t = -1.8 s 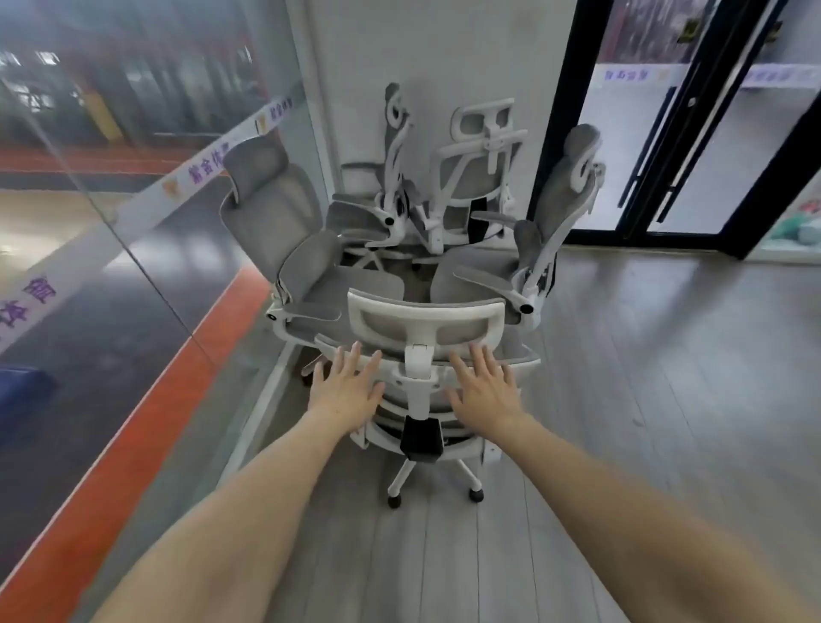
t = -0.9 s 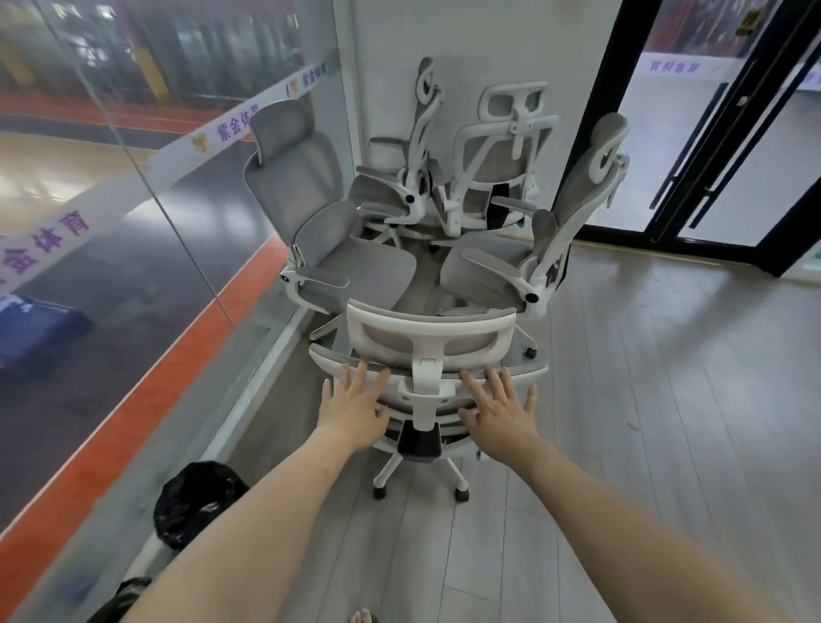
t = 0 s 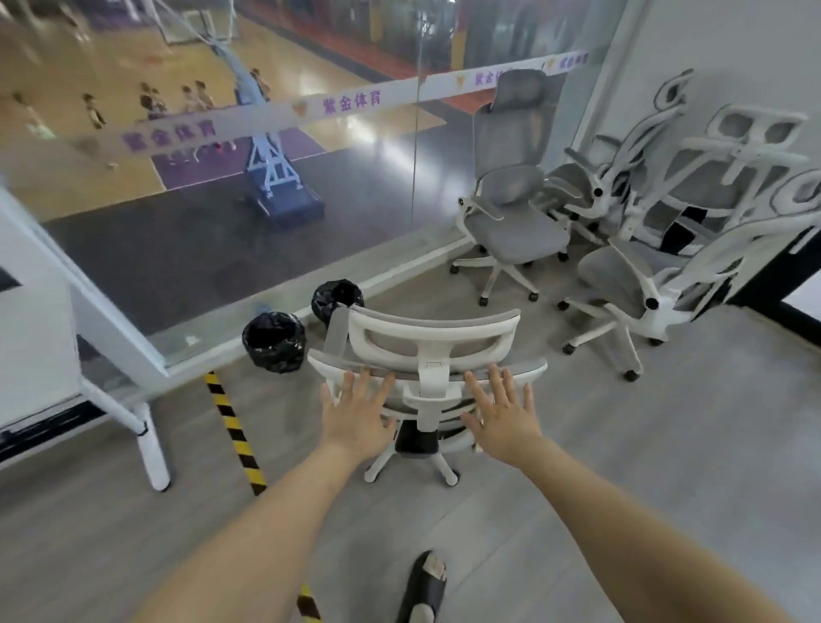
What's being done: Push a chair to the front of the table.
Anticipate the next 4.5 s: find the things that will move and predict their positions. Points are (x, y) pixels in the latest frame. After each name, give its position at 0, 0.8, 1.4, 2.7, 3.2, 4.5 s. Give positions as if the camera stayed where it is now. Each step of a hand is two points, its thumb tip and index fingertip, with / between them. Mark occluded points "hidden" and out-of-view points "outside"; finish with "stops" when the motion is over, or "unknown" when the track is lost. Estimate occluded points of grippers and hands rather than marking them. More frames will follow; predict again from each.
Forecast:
white-framed gray mesh office chair: (427, 396) outside outside hidden hidden hidden
left hand: (390, 415)/(388, 373) outside unknown
right hand: (464, 408)/(472, 370) outside outside unknown

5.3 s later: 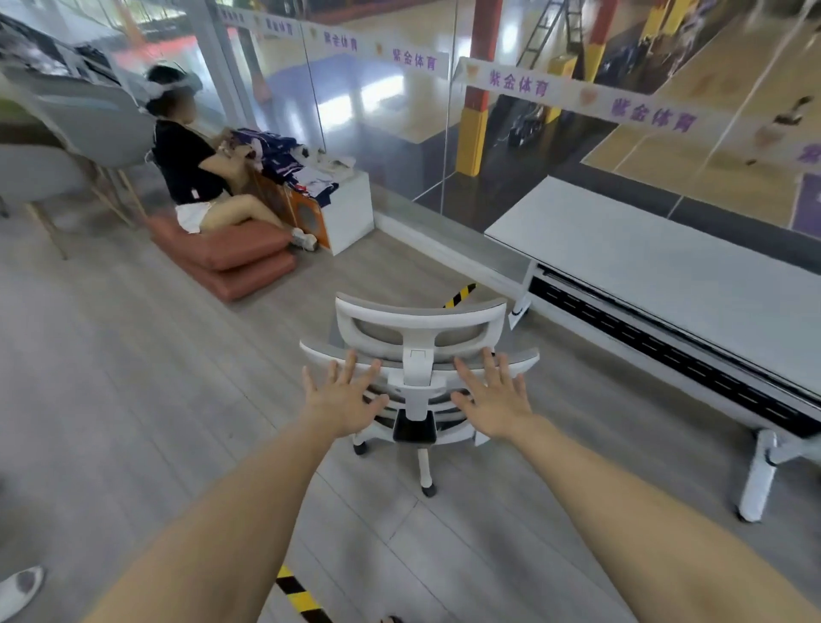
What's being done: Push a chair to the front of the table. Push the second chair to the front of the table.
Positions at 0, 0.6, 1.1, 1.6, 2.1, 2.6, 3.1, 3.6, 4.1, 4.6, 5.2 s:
white-framed gray mesh office chair: (417, 388) (402, 379) (482, 409) stops
left hand: (386, 392)/(375, 359) (508, 440)/(498, 393) outside unknown
right hand: (454, 389)/(459, 354) (594, 460)/(598, 427) outside unknown

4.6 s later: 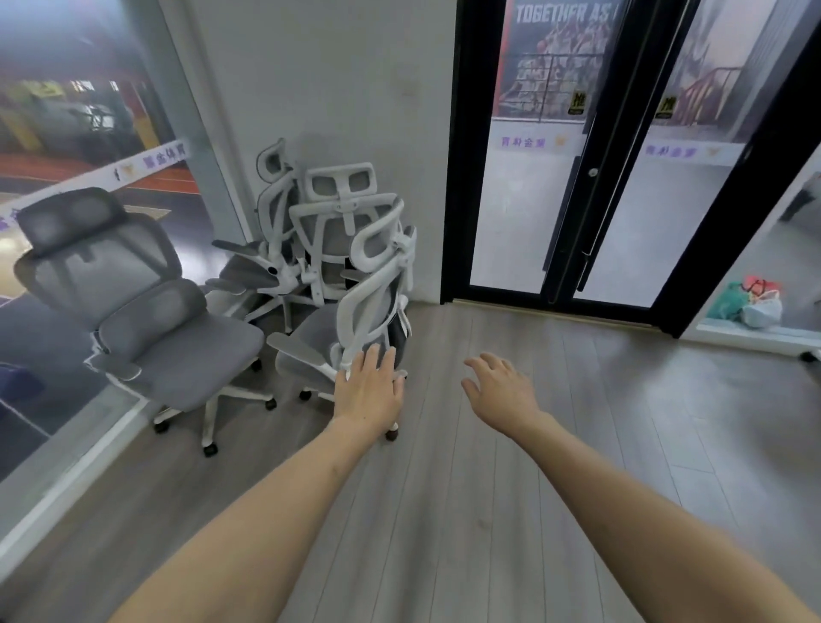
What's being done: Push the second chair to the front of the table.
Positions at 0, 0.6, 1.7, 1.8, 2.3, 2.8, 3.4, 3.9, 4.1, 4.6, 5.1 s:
white-framed gray mesh office chair: (363, 315) (363, 315) (362, 329) (361, 330) (370, 345) (377, 407) (354, 540) outside outside hidden hidden
left hand: (397, 375)/(388, 350) (427, 281)/(413, 270) (406, 262)/(386, 257) (409, 261)/(388, 257) (431, 269)/(409, 268) (448, 318)/(427, 327) (445, 449)/(425, 483) outside outside unknown
right hand: (468, 377)/(469, 360) (469, 269)/(464, 265) (415, 240)/(401, 234) (417, 241)/(402, 236) (428, 249)/(408, 246) (433, 292)/(408, 297) (401, 412)/(370, 428) outside outside unknown

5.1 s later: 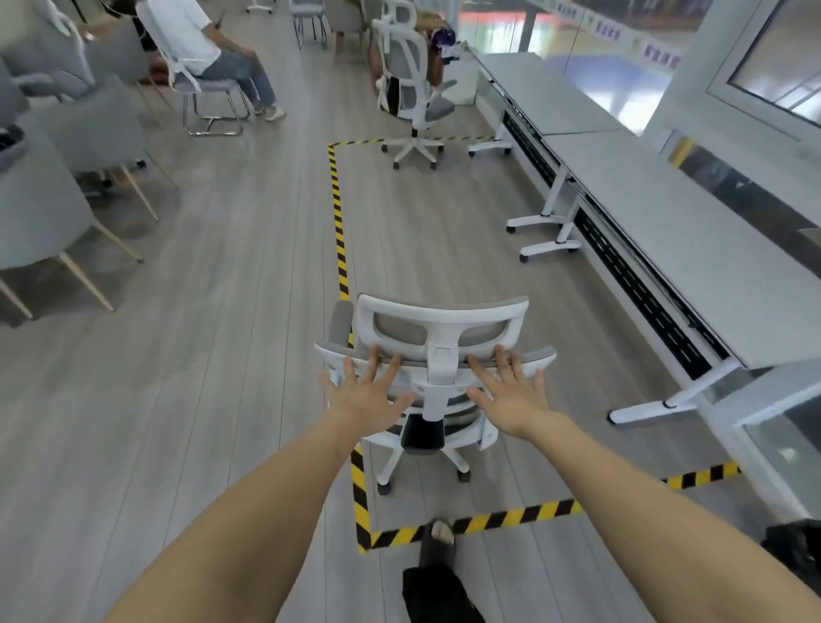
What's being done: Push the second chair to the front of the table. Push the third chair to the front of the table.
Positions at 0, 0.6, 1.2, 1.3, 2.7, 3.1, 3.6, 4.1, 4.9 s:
white-framed gray mesh office chair: (434, 385) (408, 184) (388, 98) (388, 89) (380, 34) (376, 22) (391, 33) hidden hidden
left hand: (413, 392)/(398, 355) (395, 200)/(383, 190) (381, 116)/(373, 112) (379, 107)/(373, 103) (375, 49)/(373, 48) (387, 42)/(388, 38) (458, 63)/(467, 58) (535, 110)/(554, 111) (685, 278)/(726, 295)
right hand: (471, 385)/(473, 355) (429, 198)/(430, 187) (406, 117)/(409, 112) (404, 108)/(407, 103) (394, 52)/(399, 51) (411, 53)/(418, 53) (473, 68)/(484, 70) (530, 122)/(545, 129) (640, 298)/(655, 325)

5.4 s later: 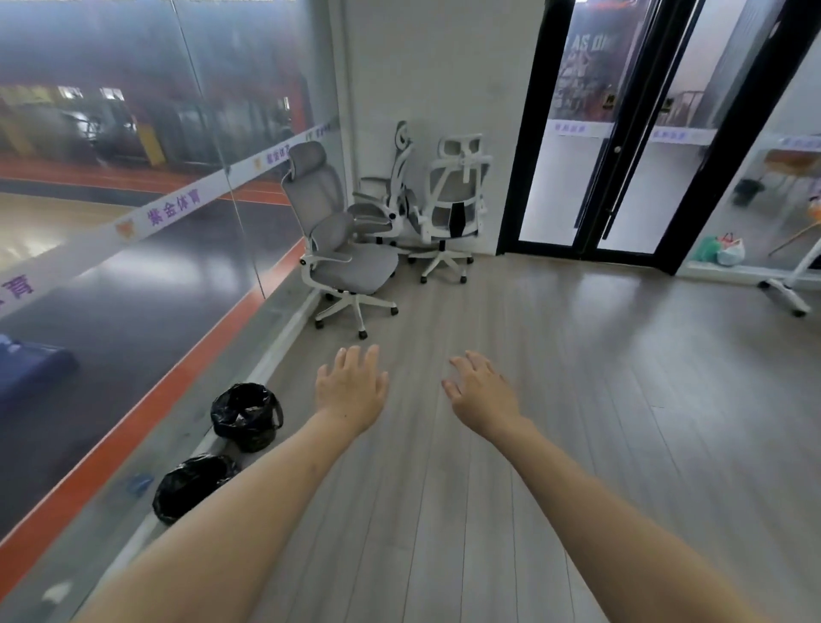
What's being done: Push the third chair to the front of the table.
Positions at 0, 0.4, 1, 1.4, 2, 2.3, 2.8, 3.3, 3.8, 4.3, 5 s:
white-framed gray mesh office chair: (454, 206) (454, 206) (454, 206) (454, 206) (454, 206) (454, 206) (452, 209) (450, 212) (465, 221) (477, 234) (516, 268)
left hand: (382, 375)/(371, 349) (380, 275)/(374, 264) (439, 202)/(438, 194) (454, 175)/(451, 169) (452, 149)/(449, 146) (455, 148)/(451, 146) (457, 157)/(451, 154) (461, 159)/(454, 156) (481, 169)/(473, 165) (516, 179)/(503, 178) (585, 204)/(572, 206)
right hand: (448, 380)/(454, 360) (431, 277)/(437, 269) (470, 208)/(476, 206) (481, 177)/(484, 175) (478, 149)/(480, 148) (476, 146)/(478, 146) (473, 152)/(472, 149) (475, 157)/(472, 155) (494, 164)/(489, 162) (523, 176)/(515, 171) (575, 197)/(562, 194)

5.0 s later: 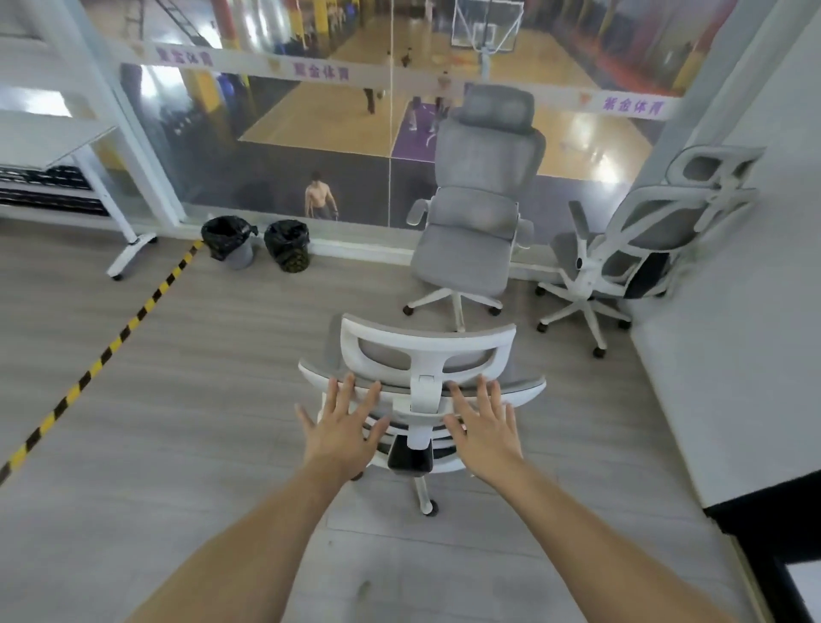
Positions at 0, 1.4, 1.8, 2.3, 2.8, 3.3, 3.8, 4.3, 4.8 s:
white-framed gray mesh office chair: (421, 409) (38, 388) outside outside outside outside outside outside outside
left hand: (383, 414)/(375, 382) outside outside outside outside outside outside outside outside
right hand: (449, 412)/(455, 381) outside outside outside outside outside outside outside outside

